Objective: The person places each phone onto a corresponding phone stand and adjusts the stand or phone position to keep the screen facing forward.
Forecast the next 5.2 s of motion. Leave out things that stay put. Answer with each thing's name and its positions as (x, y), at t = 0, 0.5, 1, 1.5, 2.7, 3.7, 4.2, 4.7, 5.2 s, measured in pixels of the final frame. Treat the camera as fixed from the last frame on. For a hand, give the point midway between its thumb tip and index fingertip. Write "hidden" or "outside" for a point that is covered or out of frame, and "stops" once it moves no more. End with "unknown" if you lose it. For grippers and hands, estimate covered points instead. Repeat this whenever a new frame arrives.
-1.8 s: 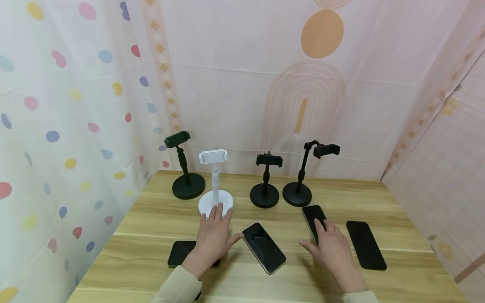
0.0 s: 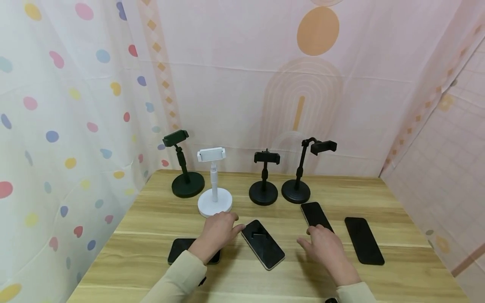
left hand: (230, 223) (233, 215) (237, 190) (243, 165) (256, 161) (259, 161) (258, 160) (260, 159) (255, 161)
right hand: (292, 236) (289, 240) (289, 241) (291, 241) (291, 243) (279, 241) (268, 246) (260, 246) (256, 251)

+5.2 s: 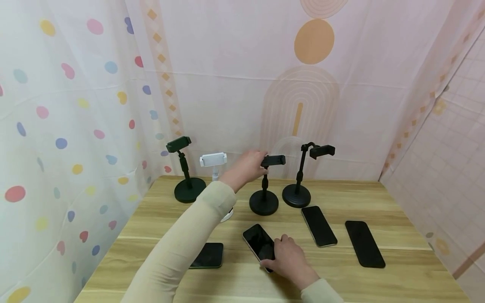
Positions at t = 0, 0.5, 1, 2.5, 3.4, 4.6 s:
black phone with gold edge: (263, 247) (262, 247) (263, 247) (272, 246) (277, 227) (281, 200)
left hand: (256, 165) (248, 165) (245, 166) (239, 174) (239, 174) (248, 165)
right hand: (257, 254) (255, 256) (255, 254) (267, 255) (269, 237) (272, 208)

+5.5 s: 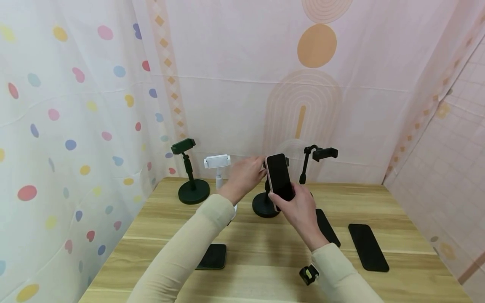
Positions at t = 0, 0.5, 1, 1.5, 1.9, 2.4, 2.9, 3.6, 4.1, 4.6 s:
black phone with gold edge: (280, 179) (277, 169) (276, 165) (276, 164) (276, 164) (278, 164) (277, 164) (277, 165) (276, 165) (271, 161)
right hand: (266, 189) (260, 179) (259, 175) (260, 173) (262, 174) (263, 174) (263, 173) (273, 160) (269, 162) (267, 160)

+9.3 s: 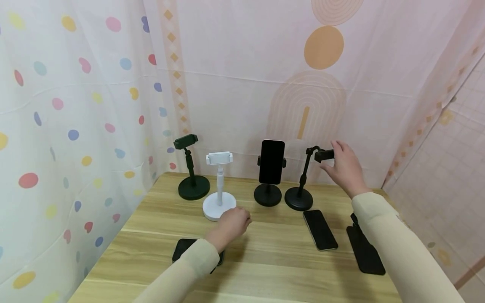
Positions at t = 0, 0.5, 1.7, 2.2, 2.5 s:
left hand: (238, 222) (244, 231) (249, 239) stops
right hand: (314, 153) (309, 155) stops

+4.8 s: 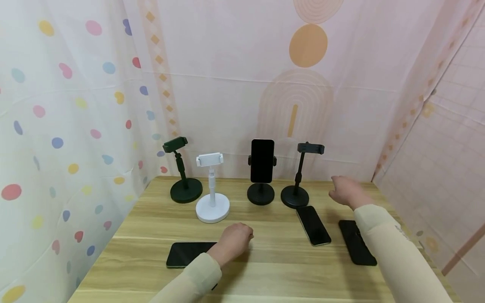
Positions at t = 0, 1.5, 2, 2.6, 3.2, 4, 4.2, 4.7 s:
black phone with silver edge: (314, 226) (311, 221) (311, 222) (311, 222) (312, 224) (307, 215) (308, 210) (309, 201)
left hand: (239, 237) (243, 238) (244, 239) (245, 240) (245, 239) (248, 226) (249, 221) (260, 203)
right hand: (319, 184) (299, 231) (300, 233) (300, 234) (299, 237) (294, 229) (294, 224) (296, 211)

